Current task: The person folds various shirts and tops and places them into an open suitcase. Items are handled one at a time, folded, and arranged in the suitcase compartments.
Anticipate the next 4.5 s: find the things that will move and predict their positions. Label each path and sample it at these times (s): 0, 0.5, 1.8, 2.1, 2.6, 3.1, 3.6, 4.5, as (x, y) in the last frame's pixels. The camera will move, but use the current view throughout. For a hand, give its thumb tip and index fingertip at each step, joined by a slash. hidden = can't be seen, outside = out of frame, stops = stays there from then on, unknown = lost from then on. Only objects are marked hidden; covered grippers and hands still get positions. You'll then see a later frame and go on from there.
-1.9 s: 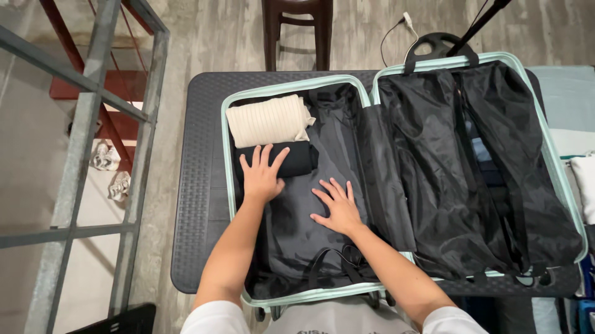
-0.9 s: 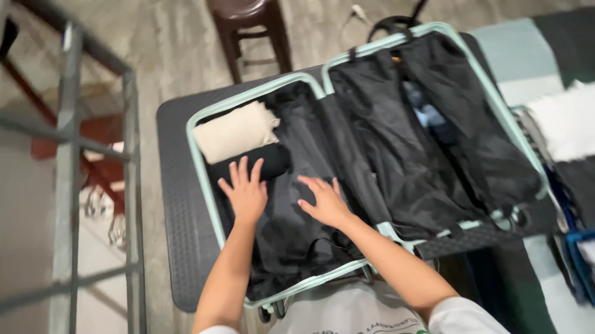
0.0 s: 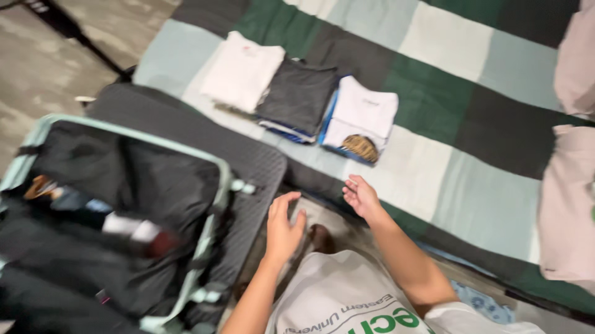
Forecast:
white T-shirt with black and gold print: (359, 119) (367, 122) (273, 203) outside outside outside outside outside
left hand: (301, 212)/(297, 196) (339, 180)/(341, 171) (233, 265)/(216, 240) outside outside outside outside outside
right hand: (353, 175)/(350, 176) (373, 151)/(365, 163) (318, 183)/(302, 196) (264, 281)/(256, 294) outside (178, 330)/(166, 310) (169, 328)/(161, 328) outside/(150, 327)

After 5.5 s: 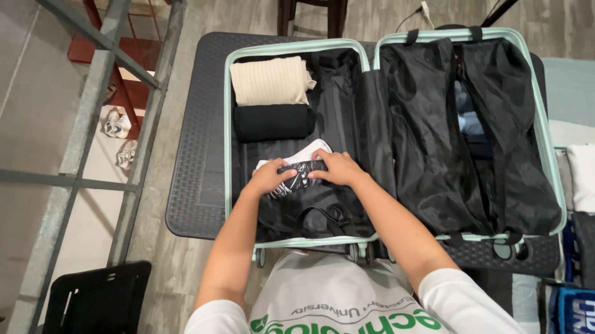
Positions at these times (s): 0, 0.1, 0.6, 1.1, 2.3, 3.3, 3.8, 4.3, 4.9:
white T-shirt with black and gold print: (299, 172) (298, 170) (291, 161) (278, 159) (265, 155) (250, 137) stops
left hand: (294, 175)/(286, 167) (290, 170)/(281, 162) (287, 171)/(293, 152) (261, 161)/(270, 145) (289, 158)/(301, 147) (313, 185)/(313, 161) (449, 242)/(459, 239) (583, 329)/outside (569, 323)/(575, 315)
right hand: (311, 177)/(315, 160) (308, 172)/(313, 157) (303, 149)/(314, 138) (304, 168)/(303, 155) (314, 168)/(321, 172) (324, 190)/(325, 187) (466, 256)/(472, 270) (558, 331)/(543, 323) outside/(580, 330)

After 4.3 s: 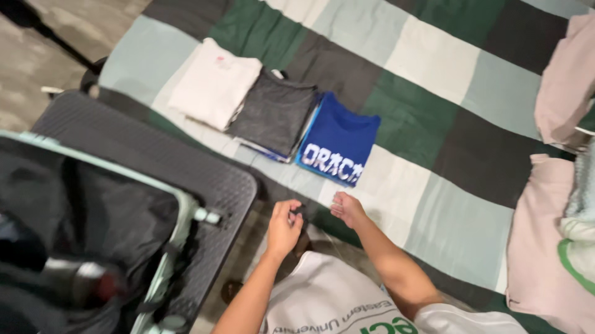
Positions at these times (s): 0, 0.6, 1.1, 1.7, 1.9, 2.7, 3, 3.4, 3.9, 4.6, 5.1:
royal blue T-shirt with white lettering: (339, 141) (346, 136) (348, 139) (217, 262) outside outside outside outside outside outside outside
left hand: (299, 215)/(298, 204) (310, 203)/(308, 194) (297, 182)/(302, 181) outside/(124, 289) outside outside outside outside outside outside outside
right hand: (336, 189)/(332, 191) (354, 158)/(350, 160) (367, 146)/(360, 134) (289, 226)/(239, 222) (200, 259)/(179, 284) outside outside outside outside outside outside

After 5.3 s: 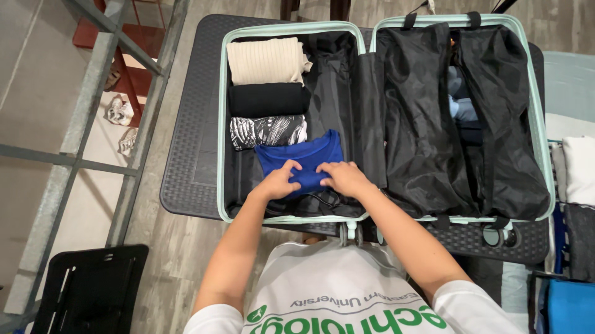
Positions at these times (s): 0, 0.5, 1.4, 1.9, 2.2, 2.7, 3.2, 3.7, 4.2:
royal blue T-shirt with white lettering: (303, 164) (303, 160) (300, 165) (297, 160) (278, 162) (273, 166) (273, 158) stops
bright sky-blue T-shirt with white logo: (571, 307) (571, 307) (571, 307) (571, 307) (571, 307) (571, 307) (571, 307) (571, 307) (551, 297)
left hand: (300, 186)/(300, 167) (296, 188)/(299, 167) (295, 183)/(290, 163) (291, 173)/(286, 154) (272, 169)/(268, 151) (280, 181)/(296, 167) (329, 184)/(334, 167) (557, 284)/(571, 280) (582, 312)/(579, 302)
right hand: (320, 184)/(318, 172) (318, 160)/(319, 158) (318, 168)/(318, 158) (316, 151)/(332, 137) (303, 161)/(312, 153) (305, 165)/(312, 158) (352, 192)/(354, 177) (583, 300)/(578, 301) outside

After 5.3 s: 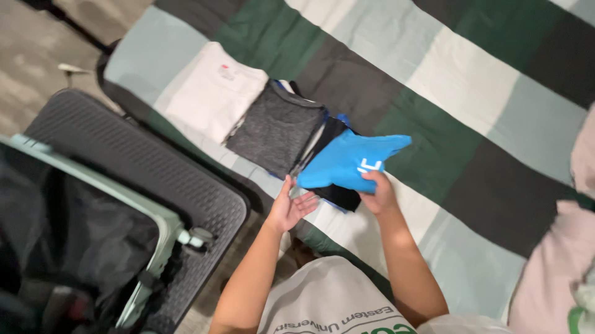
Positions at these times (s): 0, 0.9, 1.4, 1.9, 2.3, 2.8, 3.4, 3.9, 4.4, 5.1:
bright sky-blue T-shirt with white logo: (349, 161) outside outside outside outside outside outside outside outside outside
left hand: (288, 177)/(300, 181) outside outside outside outside outside outside outside outside outside
right hand: (367, 175)/(360, 159) (178, 320)/(151, 303) outside outside outside outside outside outside outside outside

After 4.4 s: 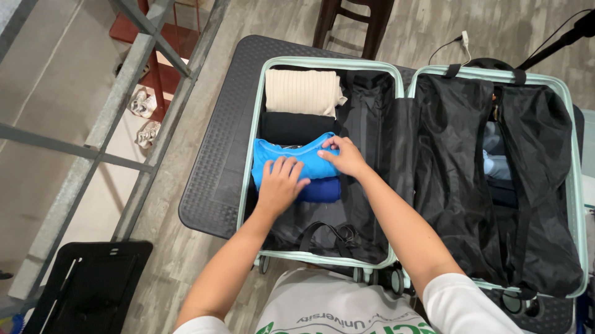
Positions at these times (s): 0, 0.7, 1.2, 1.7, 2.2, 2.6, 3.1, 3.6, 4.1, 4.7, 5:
bright sky-blue T-shirt with white logo: (297, 158) (298, 155) (297, 158) (292, 217) (295, 216) (294, 215) (293, 211) (295, 212) (295, 212) hidden hidden
left hand: (306, 181)/(299, 165) (301, 167)/(294, 144) (289, 176)/(292, 145) (286, 228)/(292, 201) (277, 215)/(275, 197) (307, 240)/(310, 234) (306, 220)/(300, 220) (301, 233)/(299, 232) (388, 228)/(385, 224) outside outside
right hand: (321, 155)/(326, 147) (322, 171)/(308, 142) (322, 162)/(316, 141) (318, 228)/(315, 204) (322, 222)/(322, 204) (318, 219)/(332, 203) (331, 241)/(332, 235) (332, 239)/(340, 230) (422, 274)/(420, 261) outside outside

